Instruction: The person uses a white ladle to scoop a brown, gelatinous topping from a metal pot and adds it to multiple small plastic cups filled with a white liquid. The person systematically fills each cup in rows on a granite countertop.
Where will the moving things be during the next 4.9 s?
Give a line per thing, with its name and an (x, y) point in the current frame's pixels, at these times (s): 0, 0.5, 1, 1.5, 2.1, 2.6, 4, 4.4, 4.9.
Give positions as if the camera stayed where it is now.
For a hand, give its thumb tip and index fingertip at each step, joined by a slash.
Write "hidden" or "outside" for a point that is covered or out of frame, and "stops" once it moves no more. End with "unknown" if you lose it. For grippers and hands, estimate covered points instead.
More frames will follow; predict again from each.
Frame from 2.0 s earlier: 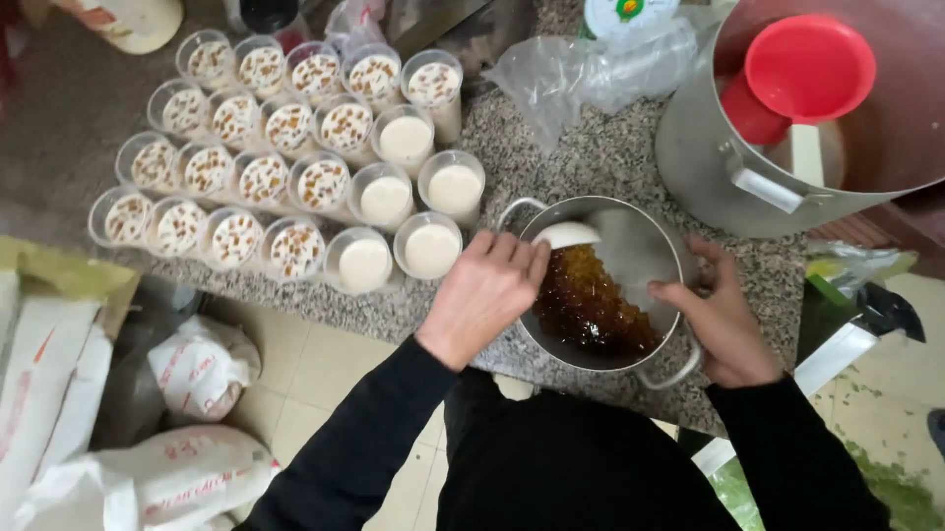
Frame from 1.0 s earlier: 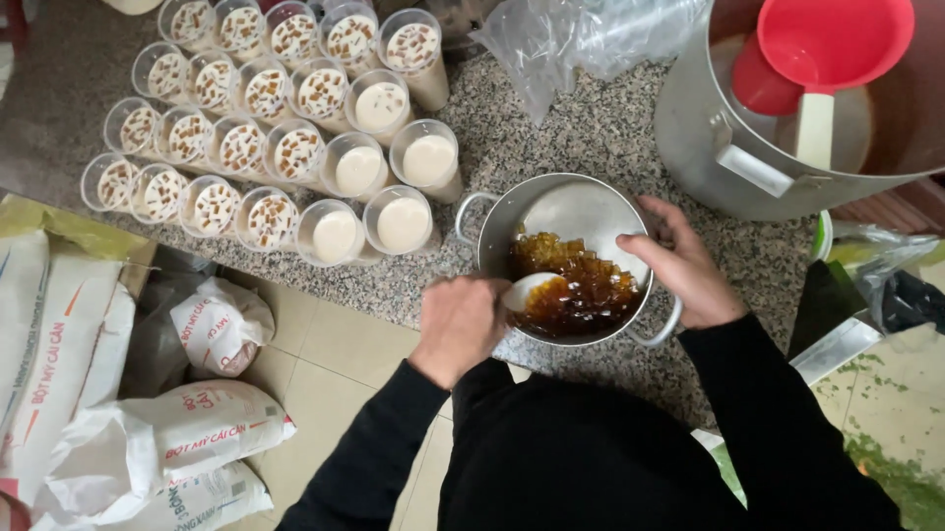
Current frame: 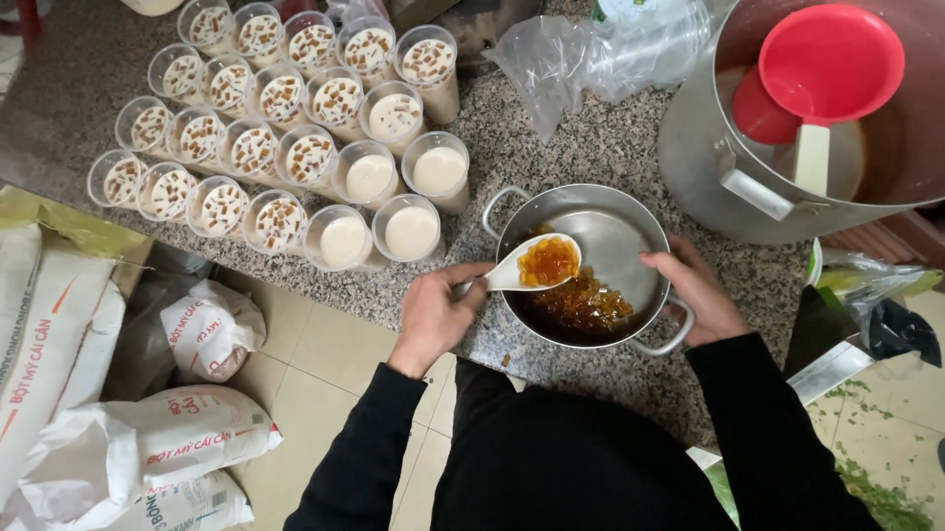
small two-handled metal pot: (583, 265) (582, 269) (584, 267) (584, 266) (583, 267) (577, 270) (585, 273) (585, 274) (570, 281)
white plastic ladle spoon: (532, 264) (515, 252) (331, 172) (329, 174) (323, 160) (512, 242) (565, 260) (565, 260) (561, 253)
left hand: (486, 285)/(497, 269) (458, 278)/(470, 257) (285, 210)/(290, 189) (283, 203)/(296, 185) (279, 201)/(284, 174) (464, 272)/(475, 250) (517, 373)/(516, 374) (504, 365)/(506, 363) (521, 284)/(528, 271)
right hand: (640, 256)/(649, 239) (629, 252)/(644, 233) (635, 259)/(633, 242) (633, 256)/(634, 243) (635, 260)/(640, 243) (621, 253)/(648, 237) (634, 279)/(659, 263) (636, 280)/(659, 262) (616, 286)/(647, 245)

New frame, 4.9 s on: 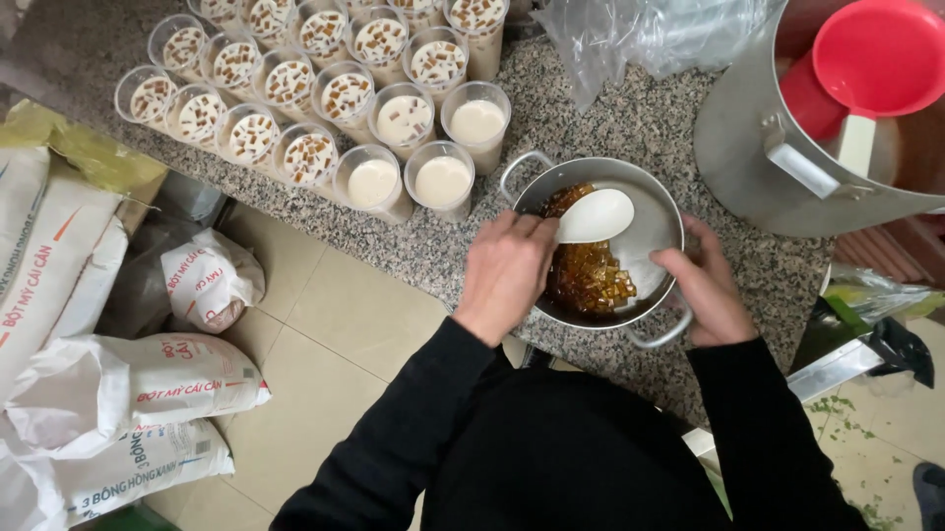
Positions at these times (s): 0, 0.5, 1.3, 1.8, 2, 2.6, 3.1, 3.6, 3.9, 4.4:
white plastic ladle spoon: (589, 218) (559, 190) (543, 243) (570, 228) (548, 205) (586, 295) (568, 248) (530, 242) (472, 213) (331, 178)
left hand: (550, 241)/(557, 230) (510, 212)/(532, 190) (508, 244)/(519, 237) (535, 230)/(546, 224) (521, 204)/(523, 201) (551, 283)/(565, 280) (519, 250)/(536, 240) (479, 258)/(495, 245) (416, 233)/(424, 213) (283, 209)/(286, 189)
right hand: (648, 249)/(680, 216) (628, 239)/(662, 188) (639, 212)/(676, 190) (640, 235)/(668, 190) (635, 234)/(652, 178) (621, 209)/(615, 182) (632, 219)/(625, 193) (628, 215)/(623, 196) stops

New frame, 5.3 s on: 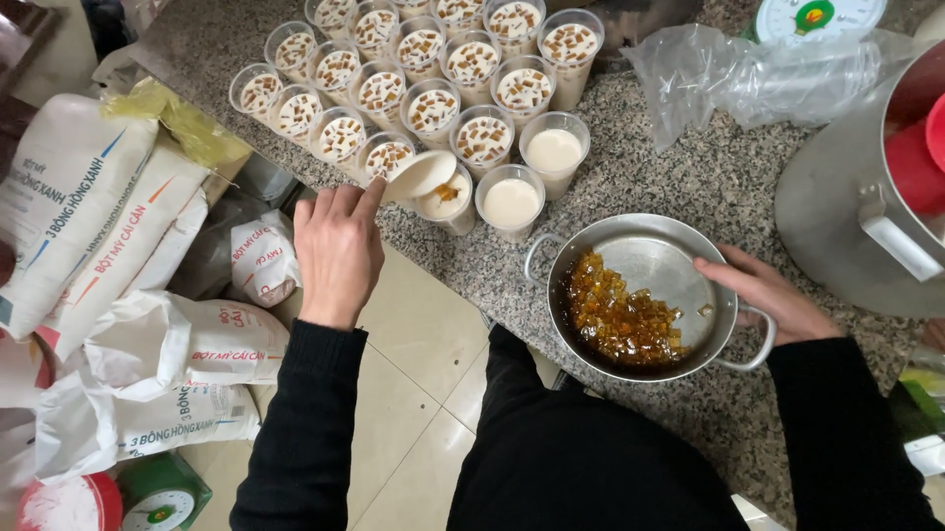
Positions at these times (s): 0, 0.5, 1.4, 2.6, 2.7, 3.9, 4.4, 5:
small two-handled metal pot: (642, 296) (625, 296) (620, 296) (635, 306) (639, 300) stops
white plastic ladle spoon: (418, 177) (498, 165) (587, 245) (636, 300) (609, 284) (563, 235) (479, 191) (484, 186)
left hand: (356, 213)/(379, 177) (403, 207)/(441, 180) (552, 245)/(561, 240) (579, 307)/(600, 287) (561, 298)/(579, 280) (501, 261)/(513, 237) (432, 211)/(438, 193) (433, 210)/(447, 188)
right hand: (697, 264)/(708, 245) (709, 287)/(699, 227) (711, 276)/(686, 220) (735, 287)/(708, 231) (743, 275)/(720, 223) (745, 252)/(736, 296) (735, 254)/(732, 286) (751, 256)/(740, 296)

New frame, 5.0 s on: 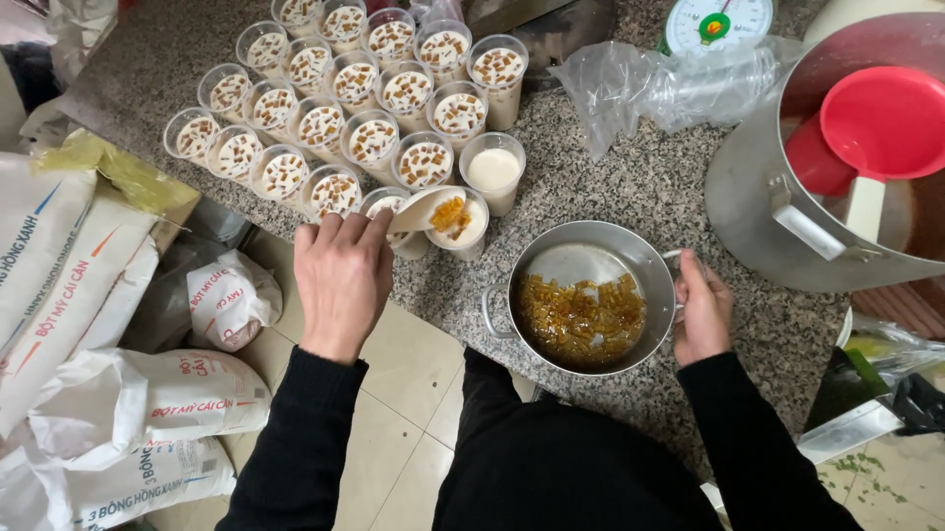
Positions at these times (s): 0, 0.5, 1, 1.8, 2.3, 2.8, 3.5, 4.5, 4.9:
small two-handled metal pot: (592, 298) (587, 300) (617, 284) (620, 290) (611, 301) (621, 289) (631, 286) stops
white plastic ladle spoon: (424, 209) (420, 205) (584, 239) (569, 269) (604, 345) (626, 300) (470, 157) (478, 133) (597, 248)
left hand: (376, 237)/(387, 215) (369, 235)/(380, 213) (528, 263)/(548, 250) (537, 283)/(542, 277) (566, 337)/(576, 334) (565, 302)/(585, 290) (427, 177)/(431, 160) (427, 158)/(440, 132) (549, 254)/(576, 236)
right hand: (687, 250)/(682, 288) (690, 246)/(690, 296) (731, 223)/(738, 289) (718, 206)/(730, 278) (712, 223)/(711, 282) (740, 226)/(738, 287) (755, 235)/(766, 289) (752, 235)/(760, 281) (740, 218)/(765, 278)

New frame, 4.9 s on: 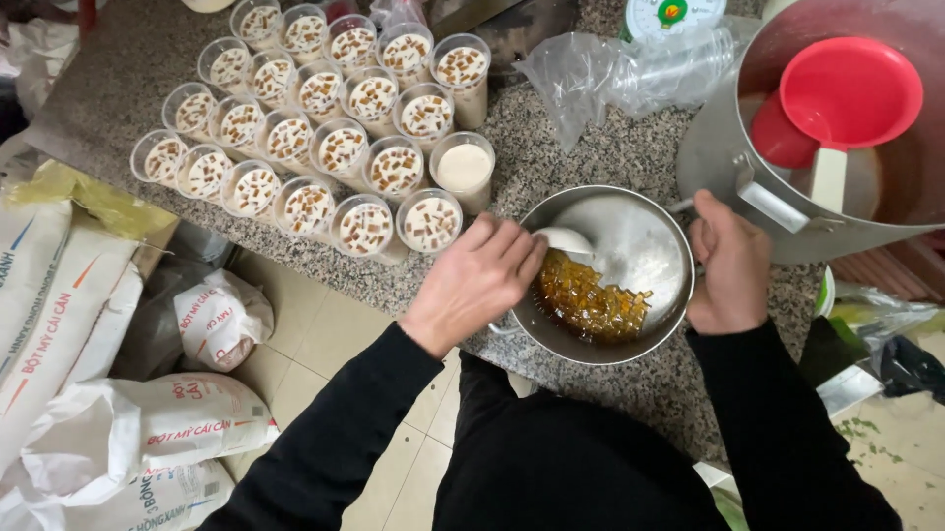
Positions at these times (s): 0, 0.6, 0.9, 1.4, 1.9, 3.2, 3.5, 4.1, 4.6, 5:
small two-handled metal pot: (601, 274) (593, 287) (591, 283) (604, 279) (606, 285) (241, 226) (214, 203) (306, 90) stops
white plastic ladle spoon: (561, 240) (568, 323) (564, 276) (440, 149) (434, 139) (200, 268) (203, 244) (102, 58) (86, 76) (105, 89)
left hand: (516, 250)/(540, 230) (531, 315)/(541, 312) (508, 282)/(528, 270) (389, 192)/(393, 155) (376, 173)/(391, 141) (163, 253)/(163, 270) (132, 230)/(179, 224) (35, 80)/(58, 59) (40, 86)/(54, 77) (64, 106)/(72, 91)
right hand: (700, 199)/(726, 257) (683, 204)/(704, 267) (687, 205)/(706, 265) (711, 212)/(731, 265) (715, 219)/(735, 274) (306, 92)/(335, 167) (272, 72)/(292, 140) outside/(391, 49) outside/(368, 76) outside/(363, 58)

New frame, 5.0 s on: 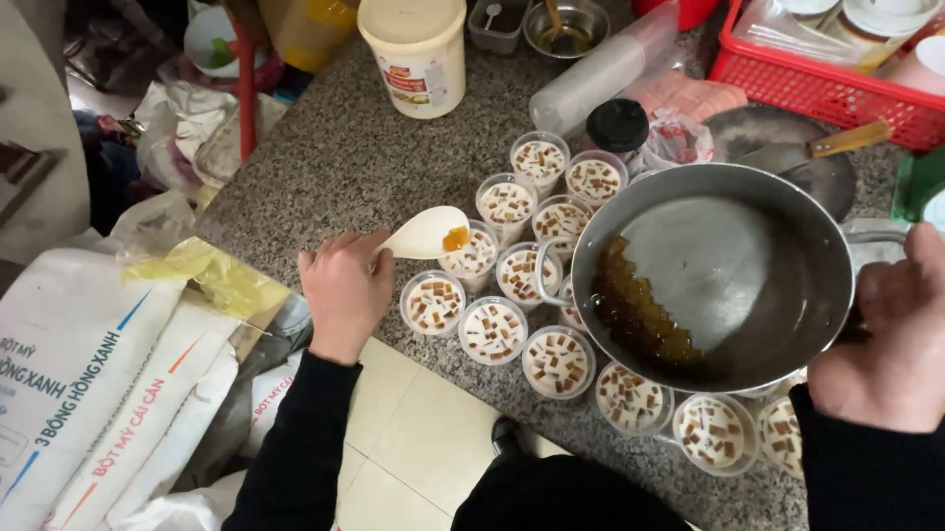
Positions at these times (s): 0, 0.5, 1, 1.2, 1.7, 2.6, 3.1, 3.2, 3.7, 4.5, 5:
small two-handled metal pot: (712, 277) (725, 278) (724, 279) (712, 277) (700, 277) (671, 283) (732, 261) (738, 263) (735, 260) (746, 265) (760, 268)
white plastic ladle spoon: (425, 235) (431, 240) (407, 256) (404, 288) (508, 248) (607, 283) (514, 275) (485, 297) (471, 317) (469, 275) (511, 258)
left hand: (379, 252)/(387, 233) (387, 255)/(398, 238) (364, 279)/(368, 257) (364, 311)/(367, 291) (446, 280)/(445, 257) (551, 256)/(570, 263) (451, 269)/(463, 254) (430, 292)/(439, 278) (434, 317)/(429, 312) (419, 282)/(423, 271) (469, 281)/(473, 257)
right hand: (910, 232)/(901, 302) (928, 225)/(920, 305) (819, 339)/(877, 310) (841, 296)/(875, 294) (897, 219)/(899, 306) (842, 206)/(870, 277) (934, 211)/outside outside (943, 214)/(931, 296) outside outside

